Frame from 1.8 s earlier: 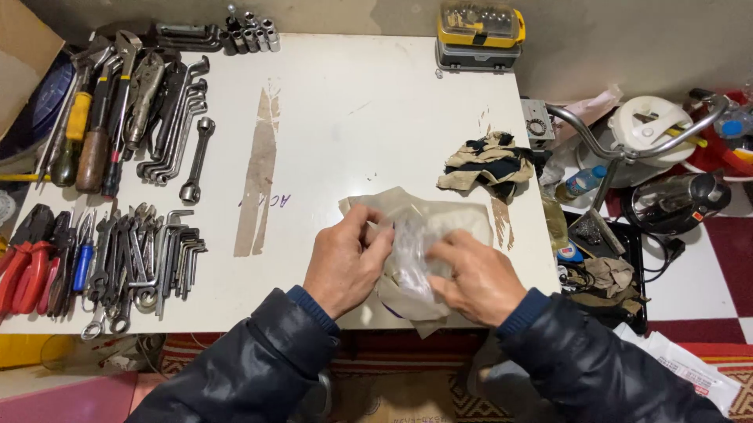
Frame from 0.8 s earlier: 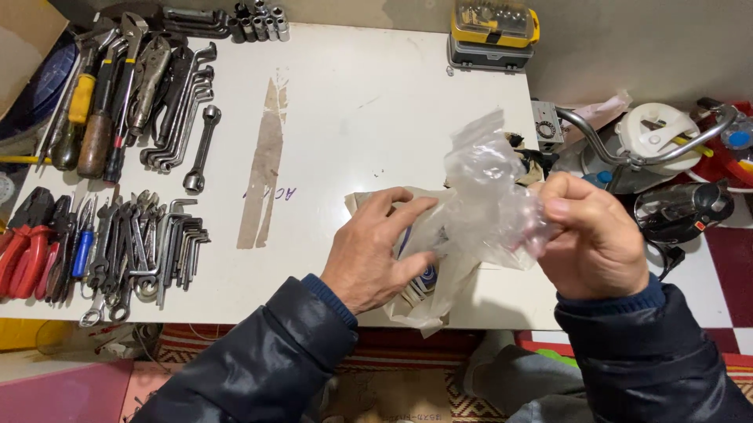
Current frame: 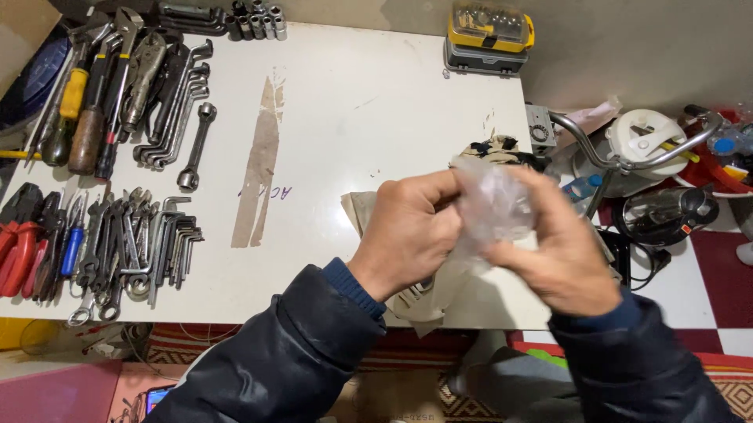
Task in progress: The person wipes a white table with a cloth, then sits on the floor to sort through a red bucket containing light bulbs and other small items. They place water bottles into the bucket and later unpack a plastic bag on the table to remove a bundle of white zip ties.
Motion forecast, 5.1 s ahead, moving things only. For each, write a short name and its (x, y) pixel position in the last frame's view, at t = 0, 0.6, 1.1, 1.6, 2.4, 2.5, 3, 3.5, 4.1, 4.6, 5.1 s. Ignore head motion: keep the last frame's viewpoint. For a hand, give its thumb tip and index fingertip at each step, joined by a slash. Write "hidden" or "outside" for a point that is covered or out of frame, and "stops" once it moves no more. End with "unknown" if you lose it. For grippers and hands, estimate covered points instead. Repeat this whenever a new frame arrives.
translucent beige plastic bag: (418, 276) (427, 249) (434, 254) (444, 239) (449, 241) (451, 241) (445, 246) (438, 246) (439, 247) (438, 246) (430, 232)
crumpled clear plastic bag: (492, 206) (583, 72) (421, 158) stops
bundle of white zip ties: hidden hidden (389, 266) hidden hidden hidden hidden (395, 259) (398, 259) (431, 248) (448, 228)
left hand: (459, 212)/(487, 195) (395, 233)/(395, 209) (366, 232)/(362, 218) (382, 238)/(380, 219) (388, 242)/(386, 221) (385, 242)/(385, 220) (382, 242)/(381, 223) (382, 242)/(382, 222) (383, 242)/(383, 222) (391, 245)/(393, 224) (429, 275)/(423, 253)
right hand: (492, 250)/(499, 180) (589, 89)/(595, 93) (507, 135)/(541, 111) (388, 267)/(397, 241) (382, 267)/(386, 261) (386, 267)/(388, 258) (389, 269)/(399, 262) (393, 265)/(401, 260) (390, 268)/(408, 274) (434, 277)/(425, 275) (444, 248)/(432, 237)

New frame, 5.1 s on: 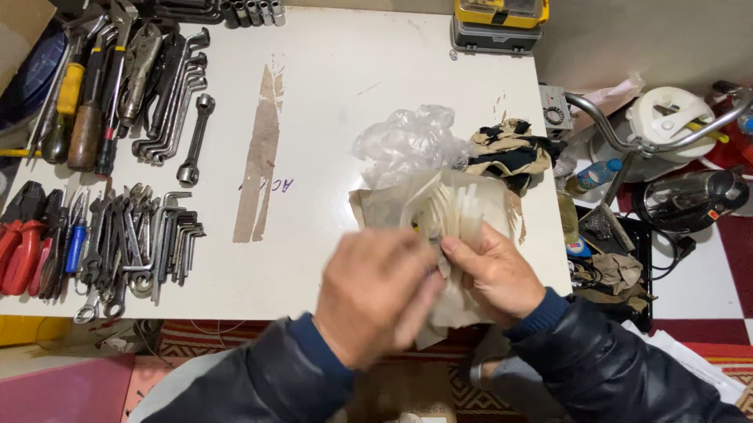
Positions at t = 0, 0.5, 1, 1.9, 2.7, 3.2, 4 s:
translucent beige plastic bag: (433, 229) (413, 235) (416, 235) (408, 240) (380, 266) stops
bundle of white zip ties: (453, 223) (477, 219) (460, 224) (497, 268) (522, 310) (301, 253) (293, 220)
small clear packet of metal parts: hidden hidden (443, 218) (506, 227) (549, 226) (324, 179) (295, 203)
left hand: (433, 275)/(425, 252) (413, 339)/(413, 339) (435, 334)/(396, 319) (335, 291)/(327, 281) (487, 384)/(490, 349) (337, 294)/(315, 271) (256, 253)/(275, 234)
right hand: (449, 245)/(436, 233) (481, 198)/(469, 190) (454, 207)/(447, 206) (512, 223)/(495, 228) (552, 216)/(502, 206) (325, 176)/(299, 176) (300, 192)/(300, 193)

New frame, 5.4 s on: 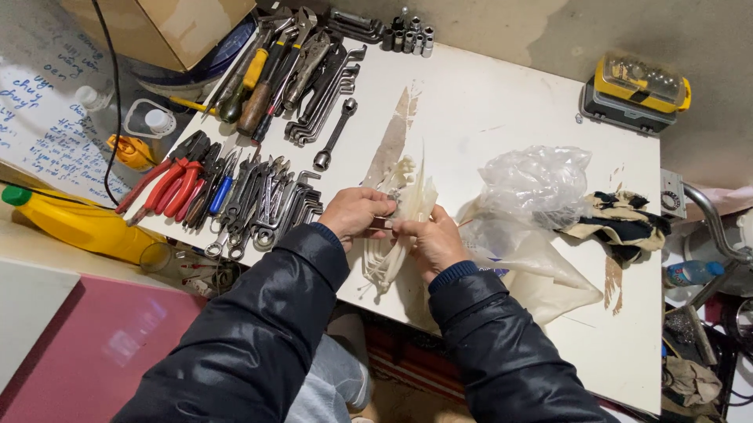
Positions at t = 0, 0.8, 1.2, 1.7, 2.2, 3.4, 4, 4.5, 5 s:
bundle of white zip ties: (397, 235) (400, 237) (400, 239) (406, 240) (408, 243) (408, 244) (406, 246) (405, 240) (417, 231)
small clear packet of metal parts: (398, 208) (397, 210) (394, 208) (399, 205) (402, 200) (403, 201) (400, 191) (396, 166) (417, 191)
left hand: (392, 206)/(388, 204) (393, 200)/(388, 202) (386, 195)/(385, 200) (395, 196)/(391, 197) (388, 192)/(384, 190) (392, 196)/(384, 194) (404, 188)/(395, 189) (383, 148)/(386, 161) (415, 173)/(418, 176)
right hand: (390, 226)/(411, 204) (404, 234)/(411, 207) (395, 229)/(415, 206) (406, 233)/(414, 209) (409, 230)/(417, 206) (413, 227)/(419, 210) (402, 229)/(409, 212) (408, 224)/(423, 211) (431, 198)/(468, 154)

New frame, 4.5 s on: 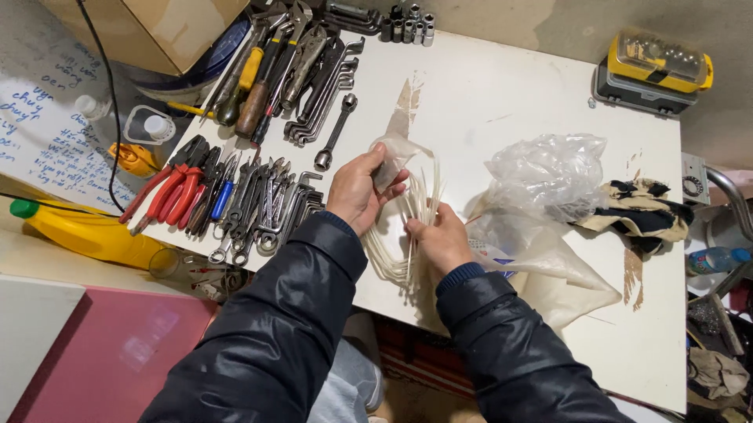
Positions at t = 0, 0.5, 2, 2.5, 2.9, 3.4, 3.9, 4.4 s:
small clear packet of metal parts: (394, 162) (416, 187) (568, 253) (574, 254) (576, 253) (574, 257) (575, 260) (580, 262)
left hand: (380, 144)/(383, 158) (413, 169)/(417, 171) (533, 258)/(526, 252) (537, 261)/(531, 256) (542, 261)/(535, 259) (542, 266)/(538, 267) (542, 255)/(532, 265) (550, 252)/(539, 267)
right hand: (408, 221)/(425, 206) (429, 195)/(466, 148) (564, 266)/(580, 227) (562, 268)/(580, 229) (567, 264)/(580, 229) (564, 277)/(581, 237) (559, 276)/(573, 239) (568, 280)/(577, 240)

